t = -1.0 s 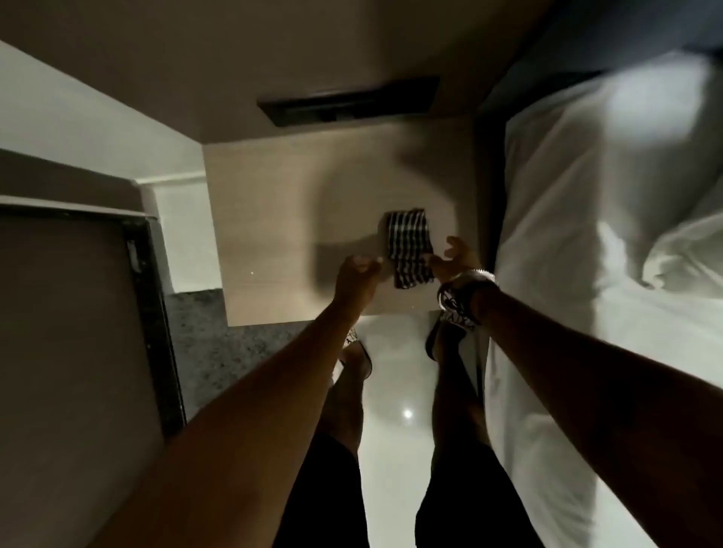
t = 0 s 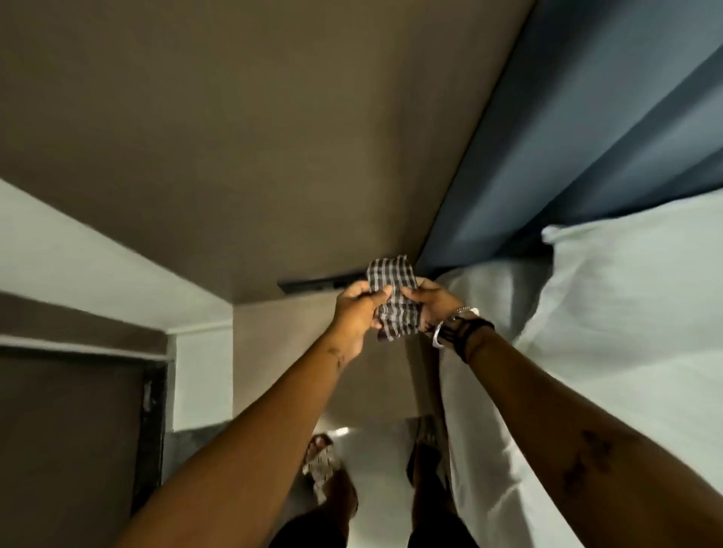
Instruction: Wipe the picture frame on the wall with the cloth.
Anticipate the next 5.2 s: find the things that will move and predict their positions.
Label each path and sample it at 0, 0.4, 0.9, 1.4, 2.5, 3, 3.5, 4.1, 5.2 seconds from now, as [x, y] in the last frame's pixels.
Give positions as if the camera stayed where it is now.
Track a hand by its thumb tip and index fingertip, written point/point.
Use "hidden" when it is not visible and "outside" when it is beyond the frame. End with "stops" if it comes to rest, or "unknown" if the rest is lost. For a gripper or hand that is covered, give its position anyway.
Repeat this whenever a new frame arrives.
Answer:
black and white checkered cloth: [393, 296] outside hidden hidden hidden hidden hidden hidden hidden
left hand: [389, 292]/[387, 291] outside/[609, 2] unknown
right hand: [400, 296]/[389, 289] outside unknown

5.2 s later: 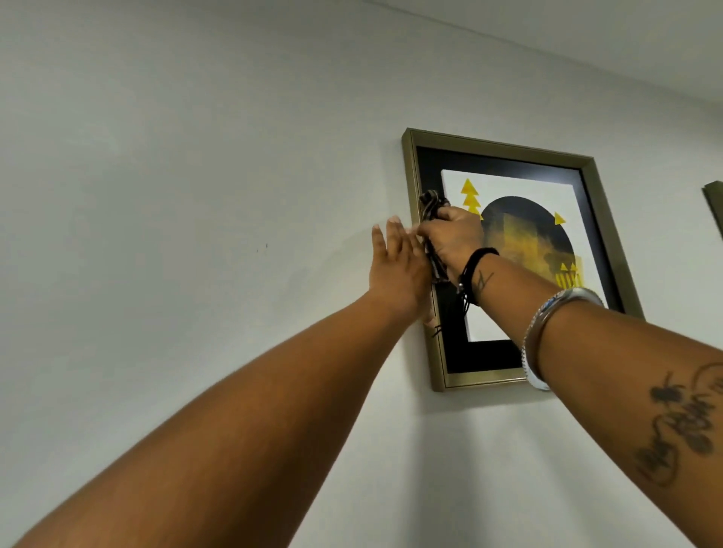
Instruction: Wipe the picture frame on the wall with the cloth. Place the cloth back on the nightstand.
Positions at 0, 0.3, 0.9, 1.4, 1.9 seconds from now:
black and white checkered cloth: [430, 220] [425, 267] outside hidden hidden
left hand: [431, 309]/[413, 228] [412, 298]/[364, 270] outside unknown
right hand: [415, 230]/[417, 229] [425, 259]/[423, 247] outside unknown

